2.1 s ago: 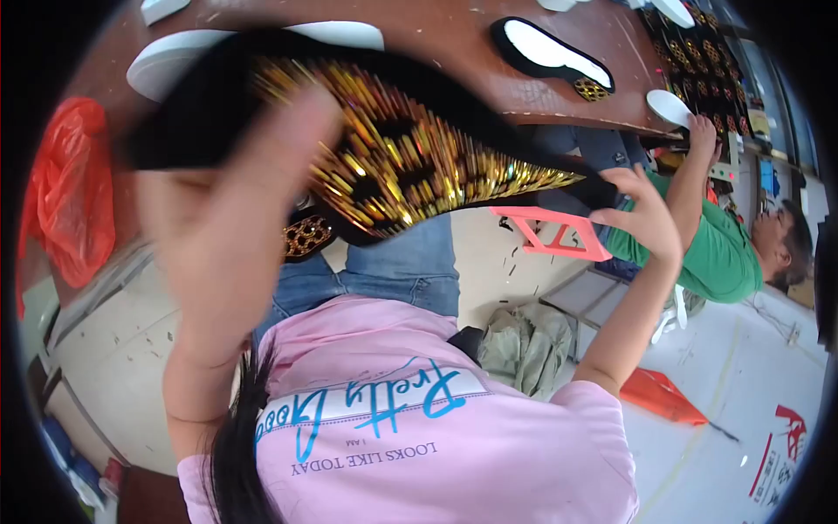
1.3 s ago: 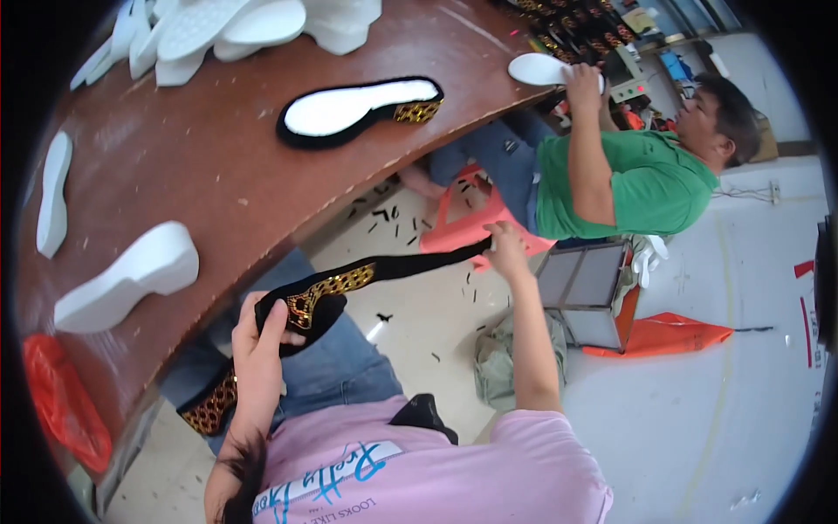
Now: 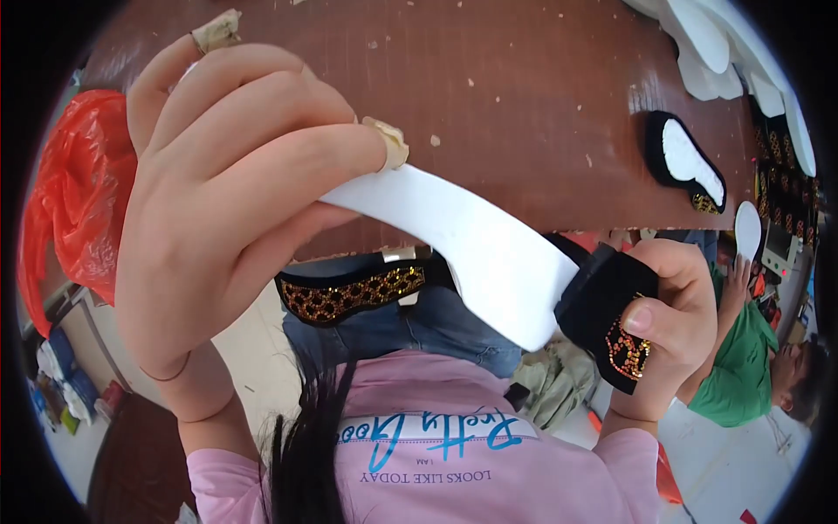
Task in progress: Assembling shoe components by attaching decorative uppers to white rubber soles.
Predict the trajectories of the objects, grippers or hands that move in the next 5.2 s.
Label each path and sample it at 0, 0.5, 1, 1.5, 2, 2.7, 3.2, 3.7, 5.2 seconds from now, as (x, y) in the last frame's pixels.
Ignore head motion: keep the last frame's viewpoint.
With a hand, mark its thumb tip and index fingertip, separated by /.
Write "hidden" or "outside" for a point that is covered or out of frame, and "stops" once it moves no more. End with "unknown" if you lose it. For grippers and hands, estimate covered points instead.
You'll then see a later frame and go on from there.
black fabric strip with gold rhinestones: (618, 327) (616, 341) (590, 325) (531, 260) (522, 234) (524, 227) (533, 229) (531, 224) (522, 203)
white rubber wedge sole: (419, 210) (410, 171) (372, 148) (341, 155) (355, 150) (363, 167) (373, 173) (373, 177) (384, 167)
left hand: (332, 194)/(357, 136) (367, 238)/(359, 159) (470, 369)/(449, 314) (337, 261)/(307, 212) (351, 209)/(328, 189) (406, 195)/(409, 196) (417, 193)/(425, 189) (416, 188)/(427, 175) (426, 204)/(444, 172)
right hand: (622, 313)/(620, 292) (621, 324)/(613, 282) (544, 276)/(537, 239) (501, 202)/(497, 195) (477, 178)/(480, 179) (485, 182)/(487, 183) (500, 188)/(506, 185) (511, 193)/(517, 182) (486, 160)/(492, 149)

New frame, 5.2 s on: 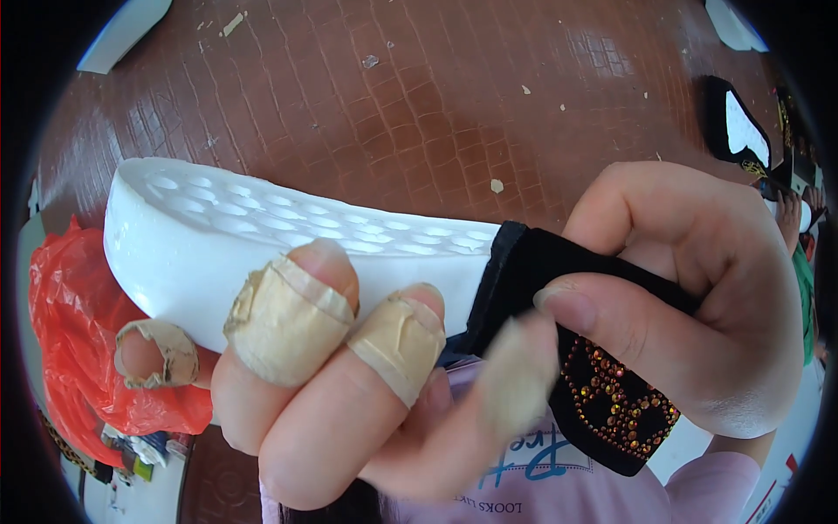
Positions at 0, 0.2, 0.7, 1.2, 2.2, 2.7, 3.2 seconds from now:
black fabric strip with gold rhinestones: (609, 386) (617, 400) (614, 383) (664, 407) (604, 320) (653, 360) (689, 389)
white rubber wedge sole: (393, 255) (399, 260) (425, 307) (676, 332) outside outside outside
right hand: (556, 298)/(558, 243) (428, 213)/(449, 159) (673, 418)/(666, 384) (695, 419)/(696, 385) (513, 368)/(509, 351) (556, 378)/(643, 298) (573, 399)/(752, 275)

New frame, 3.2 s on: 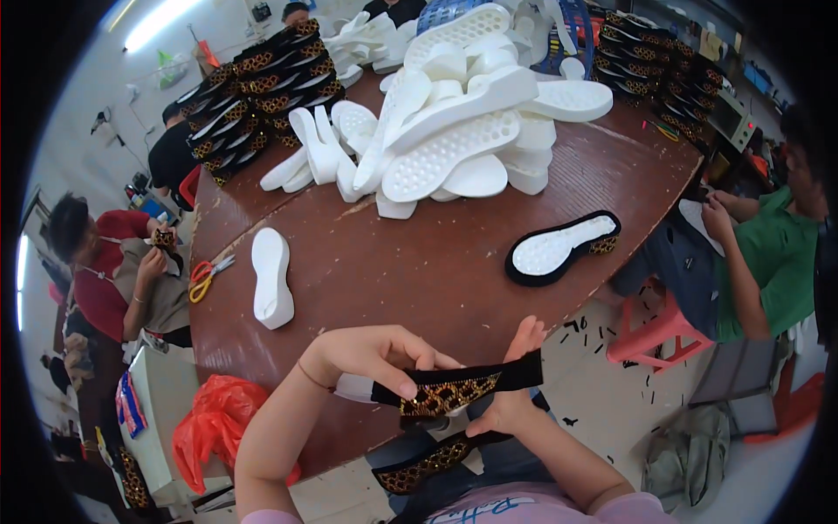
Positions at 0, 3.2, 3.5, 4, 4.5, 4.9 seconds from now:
black fabric strip with gold rhinestones: (458, 389) (399, 381) (404, 359) (450, 372) (423, 354) (419, 356)
white rubber wedge sole: (360, 388) (366, 372) (371, 360) (433, 368) (326, 355) (333, 354)
left hand: (409, 399)/(411, 393) (388, 392)/(385, 394) (386, 393)/(381, 387) (386, 385)/(382, 364) (386, 386)/(401, 364) (371, 390)/(390, 359)
right hand: (458, 440)/(521, 333) (413, 374)/(470, 309) (390, 350)/(457, 293) (420, 369)/(496, 308) (379, 389)/(462, 300) (397, 412)/(468, 317)

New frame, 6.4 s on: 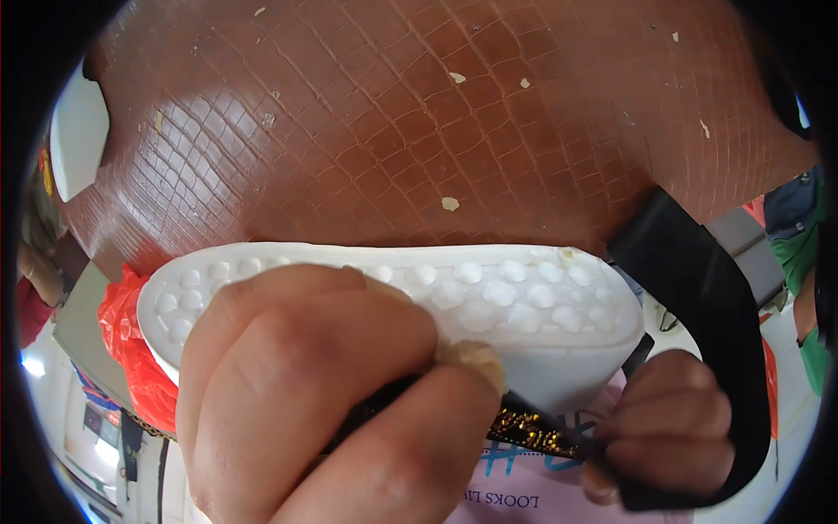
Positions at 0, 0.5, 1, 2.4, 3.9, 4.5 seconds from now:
black fabric strip with gold rhinestones: (576, 443) (586, 438) (611, 398) (626, 373) (618, 361) (633, 401)
white rubber wedge sole: (419, 288) (422, 284) (440, 264) (441, 280) (476, 260) (482, 277)
left hand: (435, 370)/(447, 330) (438, 368)/(453, 327) (443, 366)/(458, 329) (433, 357)/(443, 339) (478, 357)/(486, 325) (472, 368)/(516, 388)
right hand: (572, 478)/(636, 454) (578, 469)/(627, 460) (602, 451)/(653, 408) (623, 417)/(663, 374) (635, 492)/(668, 441) (628, 428)/(660, 391)

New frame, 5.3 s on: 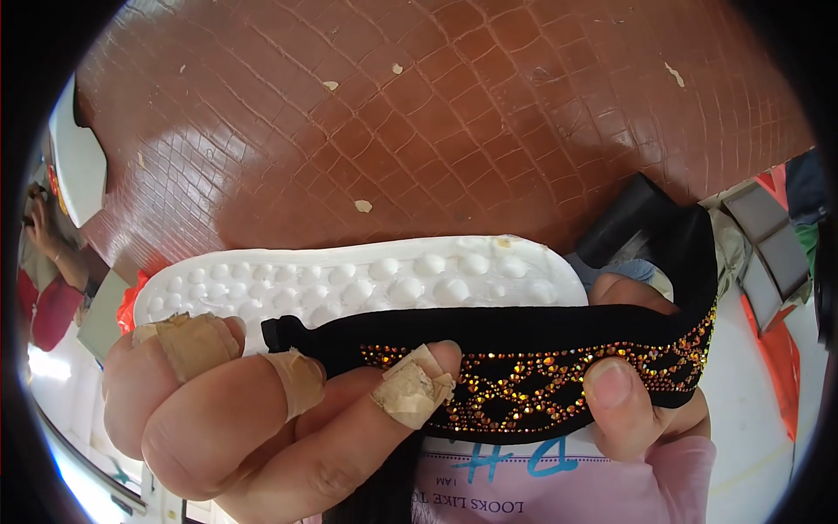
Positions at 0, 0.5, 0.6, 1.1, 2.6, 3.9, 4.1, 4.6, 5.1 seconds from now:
black fabric strip with gold rhinestones: (563, 369) (551, 367) (548, 363) (542, 360) (573, 363) (562, 443) (575, 400) (575, 362) (581, 381)
white rubber wedge sole: (367, 282) (354, 288) (350, 290) (338, 286) (365, 278) (313, 311) (345, 300) (372, 279) (379, 296)
left hand: (369, 348)/(376, 367) (345, 322)/(323, 331) (338, 324)/(310, 335) (432, 394)/(385, 411) (451, 401)/(460, 436) (426, 414)/(396, 461) (441, 403)/(433, 440) (475, 453)/(430, 475) (510, 434)/(503, 471)
right hand: (483, 431)/(514, 391) (509, 451)/(526, 420) (509, 442)/(526, 412) (524, 444)/(535, 417) (557, 410)/(572, 350) (582, 467)/(613, 434) (640, 413)/(651, 374) (551, 387)/(599, 376) (581, 444)/(615, 392)

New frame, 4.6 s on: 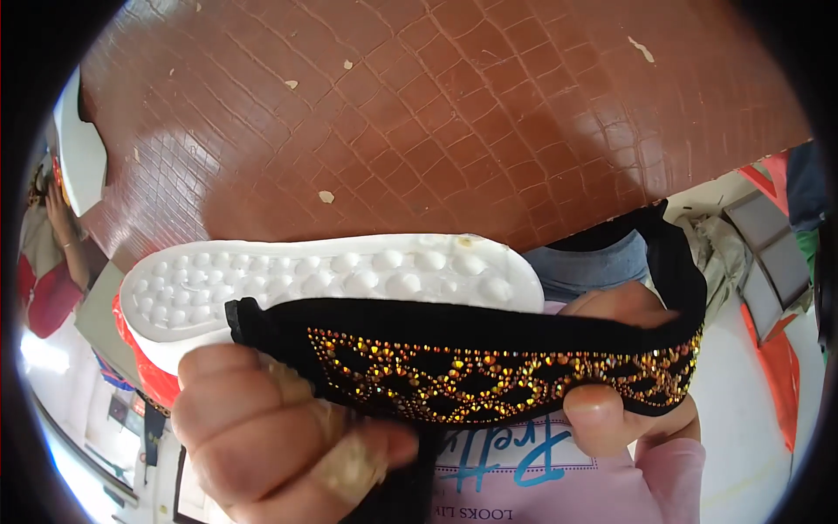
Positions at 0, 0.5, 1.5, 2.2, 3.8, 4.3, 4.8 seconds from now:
black fabric strip with gold rhinestones: (537, 367) (538, 387) (553, 352) (520, 337) (508, 255) (518, 256) (527, 256)
white rubber wedge sole: (330, 278) (328, 292) (340, 308) (331, 274) (248, 253) (263, 248) (277, 243)
left hand: (424, 455)/(370, 471) (459, 438)/(445, 475) (444, 403)/(456, 406) (437, 433)/(353, 392) (392, 392)/(384, 404) (381, 348)/(397, 376) (366, 369)/(327, 379)
right hand: (512, 393)/(562, 383) (536, 454)/(577, 400) (522, 382)/(547, 354) (521, 342)/(520, 315) (589, 278)/(560, 214) unknown

